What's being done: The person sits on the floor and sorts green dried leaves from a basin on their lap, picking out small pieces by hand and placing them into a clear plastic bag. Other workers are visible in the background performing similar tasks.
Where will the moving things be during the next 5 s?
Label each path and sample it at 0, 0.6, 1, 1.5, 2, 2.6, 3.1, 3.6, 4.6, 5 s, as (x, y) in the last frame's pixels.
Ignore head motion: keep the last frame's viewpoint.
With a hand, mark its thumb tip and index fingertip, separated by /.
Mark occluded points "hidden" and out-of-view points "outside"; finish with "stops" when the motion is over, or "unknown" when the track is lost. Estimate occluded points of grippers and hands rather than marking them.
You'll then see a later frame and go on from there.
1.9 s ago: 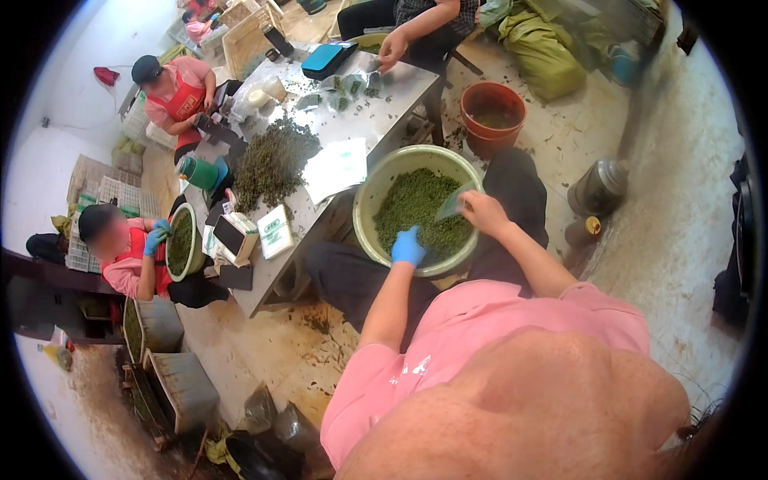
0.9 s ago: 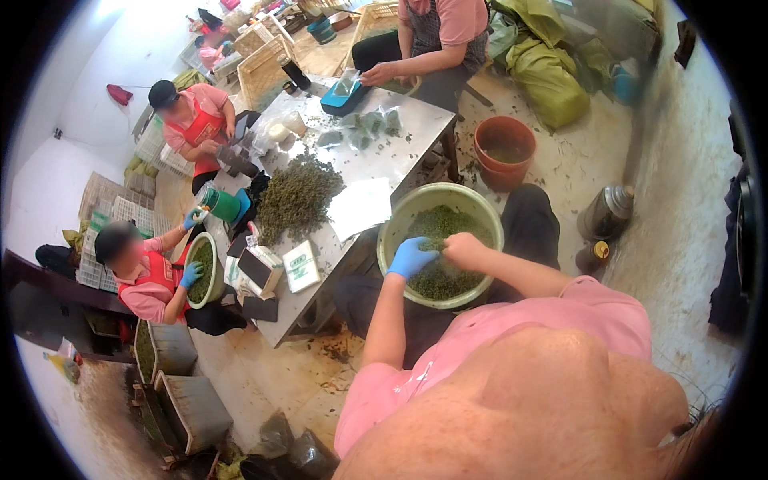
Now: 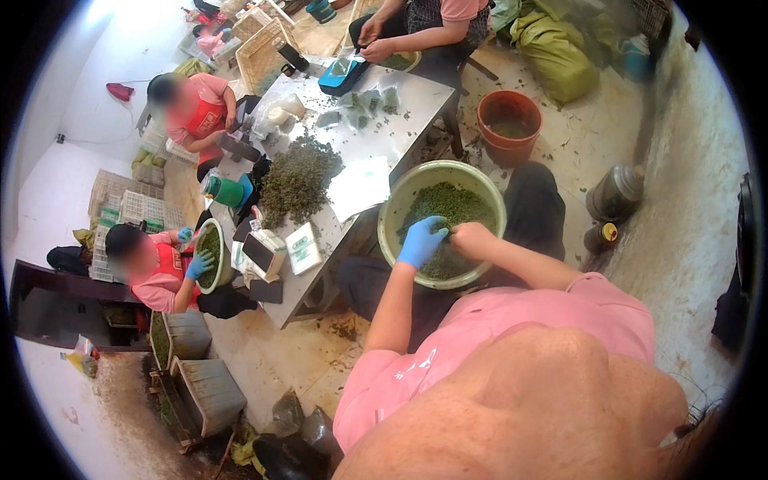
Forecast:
small clear plastic bag: (443, 235) (433, 238) (436, 241) (434, 248) (442, 253) (451, 249) (449, 258) (446, 258) hidden hidden
left hand: (444, 230)/(437, 218) (435, 242)/(427, 232) (439, 241)/(435, 232) (436, 246)/(429, 247) (440, 249)/(432, 242) (444, 237)/(442, 219) (444, 252)/(439, 243) (441, 254)/(435, 250) (387, 204)/(367, 183) (378, 208)/(362, 191)
right hand: (457, 249)/(459, 246) (446, 253)/(450, 252) (452, 246)/(454, 244) (449, 253)/(451, 251) (455, 255)/(457, 256) (463, 245)/(463, 245) (462, 251)/(461, 250) (461, 258)/(461, 256) (481, 235)/(480, 231) (477, 240)/(472, 230)

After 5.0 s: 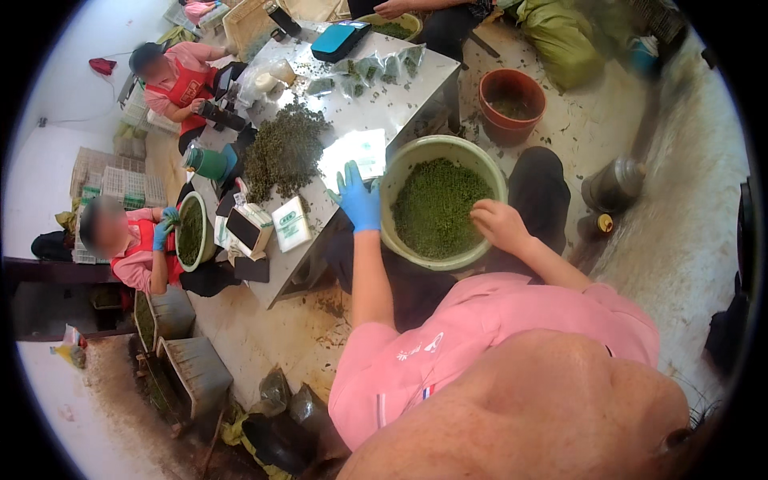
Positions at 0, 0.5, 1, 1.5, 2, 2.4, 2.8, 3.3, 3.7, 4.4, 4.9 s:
small clear plastic bag: (354, 156) (447, 223) (448, 224) (449, 225) (449, 227) (452, 216) (443, 227) (448, 234) (439, 230) (504, 138) (504, 147)
left hand: (376, 182)/(360, 163) (432, 229)/(431, 221) (433, 232)/(432, 226) (434, 232)/(434, 227) (430, 232)/(430, 225) (427, 230)/(425, 223) (427, 235)/(425, 228) (428, 234)/(428, 226) (439, 241)/(440, 233) (474, 230)/(477, 196) (481, 220)/(483, 203)
right hand: (480, 222)/(476, 211) (471, 218)/(471, 215) (471, 223)/(473, 220) (471, 225)/(474, 221) (470, 229)/(466, 215) (472, 88)/(470, 48) (463, 232)/(462, 222) (465, 233)/(468, 230) (459, 242)/(447, 226) (521, 164)/(517, 146) (520, 168)/(515, 150)

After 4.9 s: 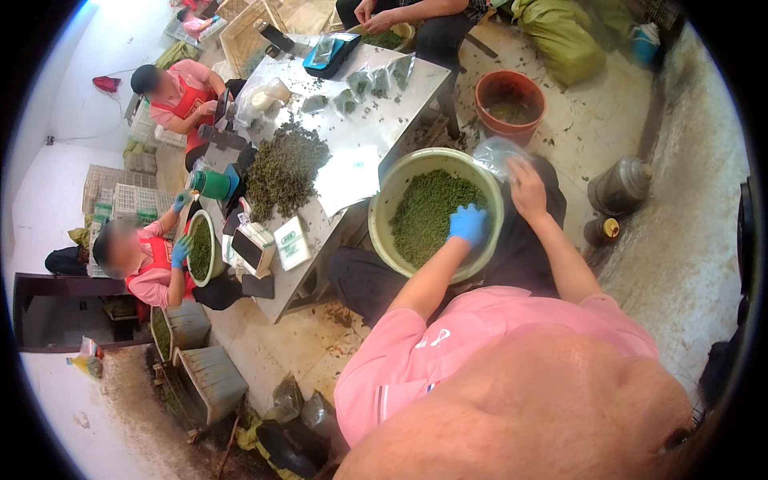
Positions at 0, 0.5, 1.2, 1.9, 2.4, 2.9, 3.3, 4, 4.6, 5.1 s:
small clear plastic bag: (499, 157) (498, 163) (458, 192) (430, 209) (428, 222) (428, 216) (429, 215) (431, 206) (420, 222) (423, 216)
left hand: (481, 231)/(482, 214) (478, 243)/(476, 219) (428, 219)/(424, 209) (401, 212)/(395, 198) (420, 212)/(412, 196) (427, 208)/(419, 198) (427, 204)/(415, 192) (381, 183)/(382, 181) (419, 216)/(411, 209) (415, 206)/(411, 196)
right hand: (516, 178)/(510, 160) (516, 178)/(509, 165) (461, 196)/(470, 190) (431, 208)/(438, 200) (438, 213)/(439, 208) (440, 210)/(442, 207) (442, 209)/(447, 207) (437, 201)/(438, 197) (438, 211)/(435, 211) (442, 209)/(439, 208)

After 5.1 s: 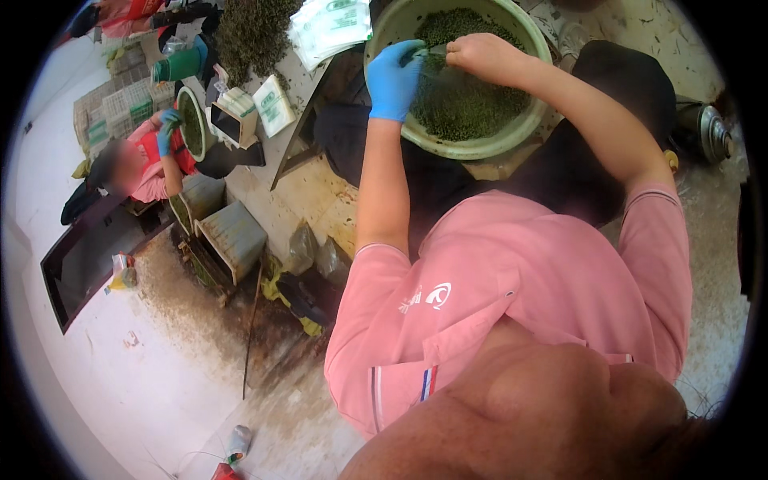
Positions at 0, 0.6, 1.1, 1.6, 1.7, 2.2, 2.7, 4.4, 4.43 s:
small clear plastic bag: hidden hidden hidden hidden hidden (331, 19) (423, 41) hidden hidden
left hand: (424, 56)/(418, 42) (427, 52)/(410, 33) (424, 55)/(419, 52) outside outside (362, 51)/(331, 28) (386, 47)/(385, 38) (475, 63)/(468, 59) (469, 64)/(466, 59)
right hand: (463, 63)/(459, 61) (464, 64)/(460, 60) (445, 60)/(446, 40) (460, 7)/outside (460, 11)/outside (453, 11)/outside (442, 25)/(445, 24) outside outside

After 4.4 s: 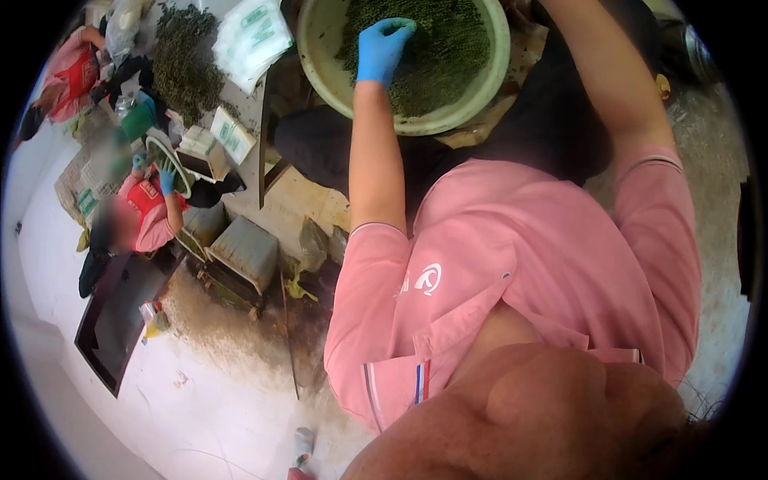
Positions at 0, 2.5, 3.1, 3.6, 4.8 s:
left hand: (413, 29)/(408, 24) (316, 217)/(313, 217) (395, 51)/(343, 41) (367, 51)/(349, 43) (337, 63)/(336, 54)

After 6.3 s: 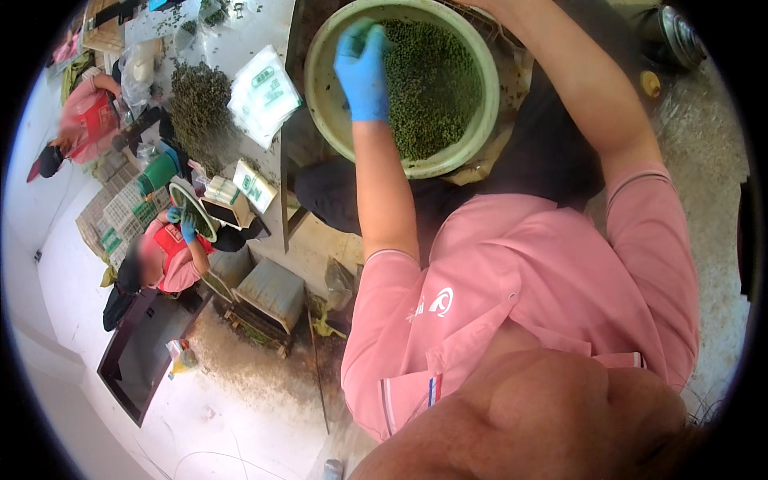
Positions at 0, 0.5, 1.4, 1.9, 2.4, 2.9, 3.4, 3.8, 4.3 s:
small clear plastic bag: hidden hidden hidden (408, 83) (402, 97) (414, 109) (427, 104) (420, 102) (412, 94)
left hand: (391, 35)/(382, 29) (460, 140)/(450, 98) (427, 111)/(417, 91) (369, 129)/(362, 110) (383, 103)/(381, 91) (412, 107)/(394, 85) (422, 102)/(405, 81) (410, 96)/(401, 81) (406, 92)/(387, 69)
right hand: outside outside outside (413, 74)/(415, 64) (413, 87)/(407, 82) (434, 98)/(435, 92) (445, 95)/(445, 90) (441, 95)/(440, 90) (434, 88)/(432, 83)

